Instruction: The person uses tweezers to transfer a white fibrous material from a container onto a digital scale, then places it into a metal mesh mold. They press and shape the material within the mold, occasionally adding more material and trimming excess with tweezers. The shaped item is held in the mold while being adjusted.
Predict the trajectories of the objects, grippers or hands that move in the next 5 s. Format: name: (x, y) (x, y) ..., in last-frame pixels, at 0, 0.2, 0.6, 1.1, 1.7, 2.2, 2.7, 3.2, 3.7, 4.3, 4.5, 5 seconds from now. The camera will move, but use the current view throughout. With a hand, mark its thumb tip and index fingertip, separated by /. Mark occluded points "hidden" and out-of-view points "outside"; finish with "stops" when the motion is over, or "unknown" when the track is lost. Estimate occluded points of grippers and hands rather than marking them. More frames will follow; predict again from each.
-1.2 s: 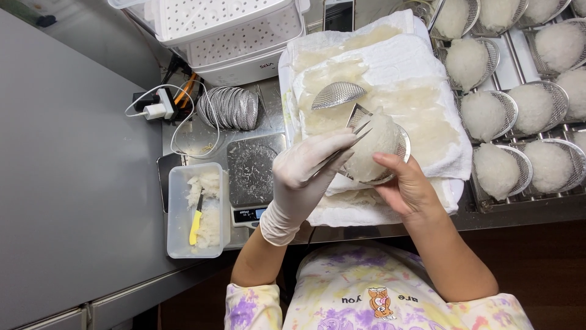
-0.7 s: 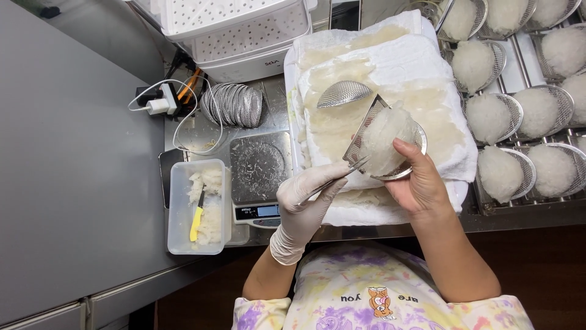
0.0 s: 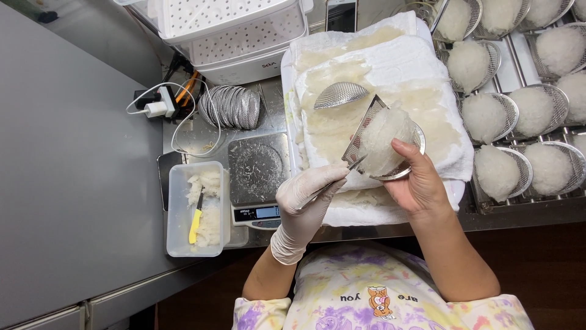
metal tweezers: (333, 182) (334, 180) (337, 178) (337, 189) (337, 187) (343, 178) (331, 175) (330, 175) (320, 164) (322, 163) (320, 165) (319, 167)
metal mesh mold with white fibrous material: (385, 140) (385, 140) (385, 141) (384, 142) (382, 145) (381, 146) (382, 146) (382, 147) (378, 149) (375, 154) (375, 152) (377, 149)
left hand: (346, 179)/(345, 174) (347, 179)/(347, 172) (349, 177)/(349, 172) (351, 185)/(354, 179) (350, 182)/(353, 176) (355, 171)/(359, 165) (349, 174)/(347, 166) (343, 174)/(342, 170) (333, 167)/(330, 160) stops
right hand: (393, 139)/(389, 123) (393, 138)/(388, 122) (392, 140)/(387, 124) (391, 141)/(386, 124) (386, 144)/(381, 128) (384, 145)/(379, 130) (390, 145)/(383, 130) (391, 146)/(383, 129) (387, 149)/(379, 130) (387, 155)/(378, 138) (388, 154)/(379, 135) (387, 149)/(376, 126)

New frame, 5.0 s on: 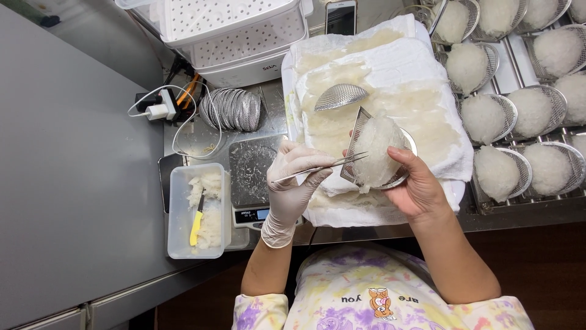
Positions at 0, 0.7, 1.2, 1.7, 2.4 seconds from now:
metal tweezers: (320, 168) (322, 170) (322, 170) (324, 181) (324, 177)

